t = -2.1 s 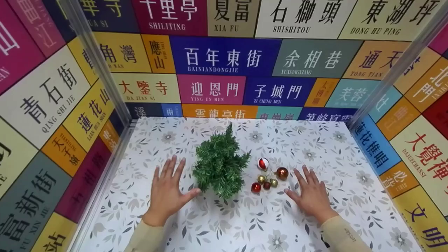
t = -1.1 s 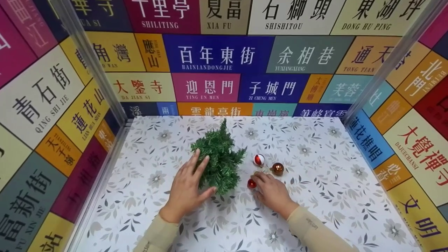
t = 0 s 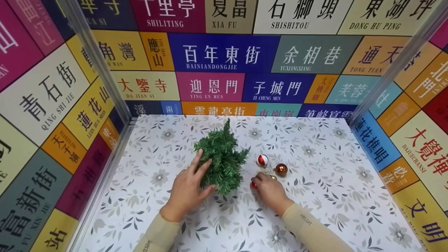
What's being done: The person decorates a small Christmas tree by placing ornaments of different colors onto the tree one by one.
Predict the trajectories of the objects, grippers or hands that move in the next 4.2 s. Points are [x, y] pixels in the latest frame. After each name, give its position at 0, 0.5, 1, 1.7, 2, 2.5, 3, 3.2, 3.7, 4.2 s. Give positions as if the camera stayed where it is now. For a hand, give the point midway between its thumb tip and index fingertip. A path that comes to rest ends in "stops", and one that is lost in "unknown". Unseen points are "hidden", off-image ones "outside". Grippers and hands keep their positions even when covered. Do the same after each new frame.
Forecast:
shiny bright red ball ornament: [254, 184] [255, 184] [257, 184] [256, 182] [254, 183] [249, 186] [246, 187] [245, 187] [242, 187] [236, 188]
left hand: [218, 169] [217, 169] [217, 170] [217, 169] [217, 169] [218, 170] [219, 169] [219, 170] [220, 171] [227, 180]
right hand: [259, 180] [259, 180] [259, 181] [260, 179] [259, 180] [254, 183] [251, 184] [250, 184] [248, 184] [241, 185]

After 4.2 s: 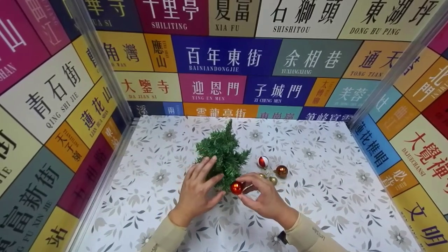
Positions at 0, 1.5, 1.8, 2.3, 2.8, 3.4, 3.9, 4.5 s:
shiny bright red ball ornament: [237, 188] [217, 194] [230, 200] [231, 199] [227, 197] [226, 192] stops
left hand: [228, 180] [225, 190] [226, 190] [227, 190] [225, 187] stops
right hand: [242, 185] [240, 196] [235, 195] [231, 195] [235, 191] stops

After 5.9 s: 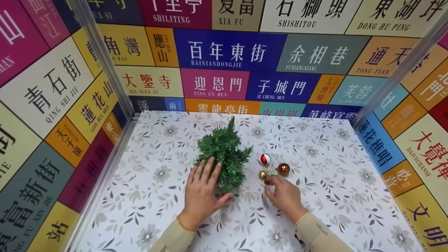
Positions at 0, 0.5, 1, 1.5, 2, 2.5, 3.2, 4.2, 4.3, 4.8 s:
left hand: [230, 175] [230, 174] [229, 173] [229, 173] [222, 174] [217, 173] stops

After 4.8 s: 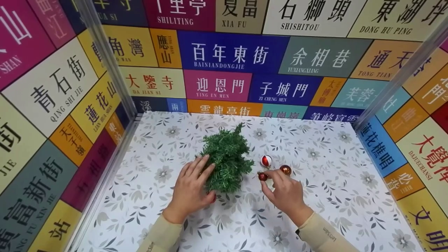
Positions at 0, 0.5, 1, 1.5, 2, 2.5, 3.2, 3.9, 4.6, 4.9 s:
small dark red ball ornament: [263, 176] [253, 179] [244, 183] [238, 184] [239, 185] [238, 187] [238, 189] [226, 197] [231, 195] [231, 192]
left hand: [218, 174] [220, 174] [226, 174] [235, 178] [233, 178] [235, 182] [229, 178] [229, 177] [231, 177] [228, 173]
right hand: [268, 174] [258, 176] [249, 180] [245, 181] [245, 182] [245, 184] [244, 186] [234, 184] [238, 182] [240, 176]

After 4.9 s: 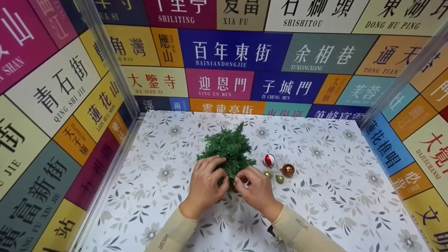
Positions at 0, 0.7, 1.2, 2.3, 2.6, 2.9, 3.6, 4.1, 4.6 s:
left hand: [230, 173] [230, 167] [229, 171] [229, 172] [230, 173] [230, 175] [232, 162] stops
right hand: [242, 176] [241, 170] [240, 178] [240, 176] [240, 177] [241, 177] [260, 177] [283, 179] [284, 175]

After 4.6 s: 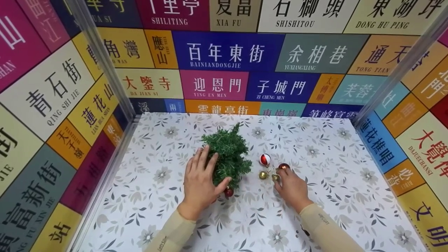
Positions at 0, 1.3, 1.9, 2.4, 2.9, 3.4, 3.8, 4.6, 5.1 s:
small gold ball ornament: [275, 178] [274, 177] [274, 177] [275, 178] [275, 177] [276, 176] [277, 175] [266, 177] [253, 183]
left hand: [227, 162] [218, 162] [215, 161] [213, 160] [215, 161] [215, 162] [216, 162] [220, 164] [224, 166]
right hand: [280, 174] [279, 173] [279, 173] [279, 173] [279, 173] [280, 172] [281, 172] [270, 175] [259, 180]

